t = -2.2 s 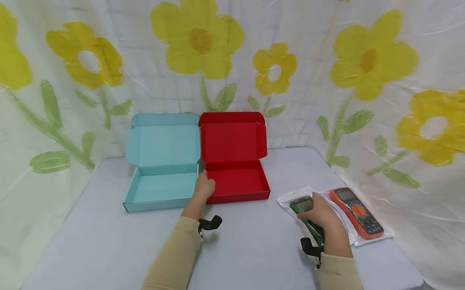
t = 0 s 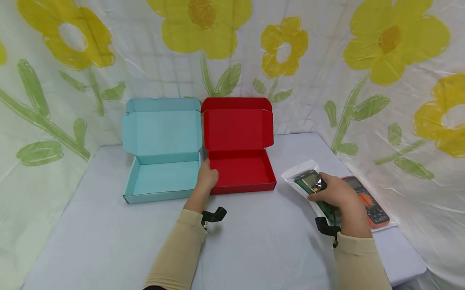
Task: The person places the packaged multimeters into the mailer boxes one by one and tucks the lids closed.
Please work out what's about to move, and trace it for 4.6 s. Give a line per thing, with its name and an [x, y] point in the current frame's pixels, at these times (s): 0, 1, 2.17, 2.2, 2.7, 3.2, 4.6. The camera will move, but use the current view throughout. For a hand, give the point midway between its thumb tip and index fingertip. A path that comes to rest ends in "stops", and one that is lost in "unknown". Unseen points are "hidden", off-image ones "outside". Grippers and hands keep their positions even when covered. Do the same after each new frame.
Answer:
bagged green multimeter: [320, 196] [295, 171] [257, 164] [257, 164] [245, 165] [241, 167] [238, 171]
right hand: [311, 186] [285, 170] [248, 164] [247, 164] [236, 166] [231, 169] [231, 172]

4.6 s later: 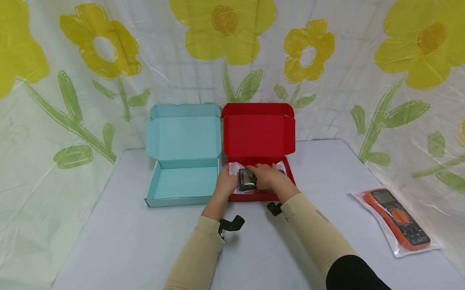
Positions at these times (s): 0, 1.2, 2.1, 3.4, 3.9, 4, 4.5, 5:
red mailer box: [259, 154] [262, 155] [261, 155] [264, 168] [265, 170] [265, 170] [265, 177] [263, 176]
bagged green multimeter: [257, 178] [275, 181] [275, 181] [275, 181] [275, 181] [275, 181] [275, 181] hidden
left hand: [232, 170] [230, 158] [230, 157] [222, 162] [220, 156] [219, 155] [227, 164] [226, 165]
right hand: [250, 179] [292, 149] [284, 151] [292, 155] [298, 153] [299, 153] [287, 164] [285, 163]

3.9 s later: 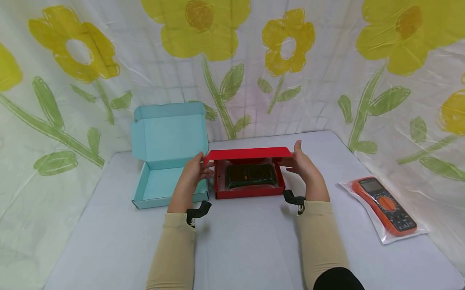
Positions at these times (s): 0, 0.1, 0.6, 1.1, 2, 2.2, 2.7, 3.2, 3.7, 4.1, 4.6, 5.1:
left hand: [205, 155] [205, 153] [213, 162] [212, 163] [215, 169] [218, 169] [221, 167] [218, 180] [218, 177] stops
right hand: [284, 147] [284, 147] [274, 159] [272, 158] [271, 162] [272, 161] [275, 160] [279, 172] stops

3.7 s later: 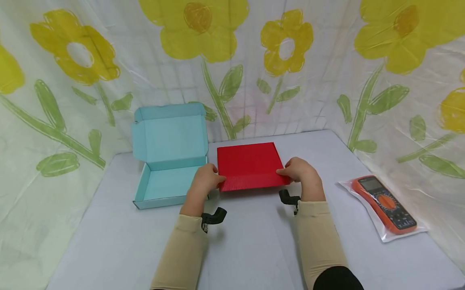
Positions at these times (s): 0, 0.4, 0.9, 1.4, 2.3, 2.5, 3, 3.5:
red mailer box: [250, 168] [250, 167] [250, 168] [250, 168] [248, 165] [248, 165] [259, 161] [290, 151]
left hand: [218, 177] [219, 177] [219, 175] [219, 175] [224, 181] [223, 182] [234, 177] [268, 171]
right hand: [280, 170] [280, 169] [279, 169] [278, 171] [273, 169] [272, 169] [279, 163] [310, 160]

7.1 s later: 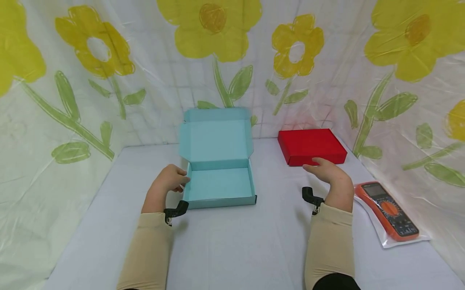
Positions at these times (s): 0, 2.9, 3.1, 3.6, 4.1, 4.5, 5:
light blue mailer box: [218, 161] [233, 166] stops
bagged orange multimeter: [387, 211] [382, 214] [381, 214] [377, 213] [365, 208] [355, 203] [341, 197]
left hand: [185, 179] [198, 187] stops

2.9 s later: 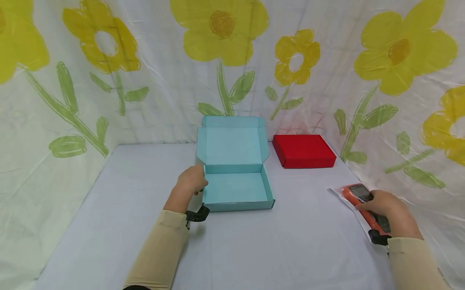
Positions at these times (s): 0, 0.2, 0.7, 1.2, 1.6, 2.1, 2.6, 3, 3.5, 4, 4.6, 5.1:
bagged orange multimeter: [369, 209] [368, 209] [365, 209] [355, 204] [347, 199] [335, 194] [319, 186] [310, 183] [298, 180] [286, 178] [270, 178] [261, 179]

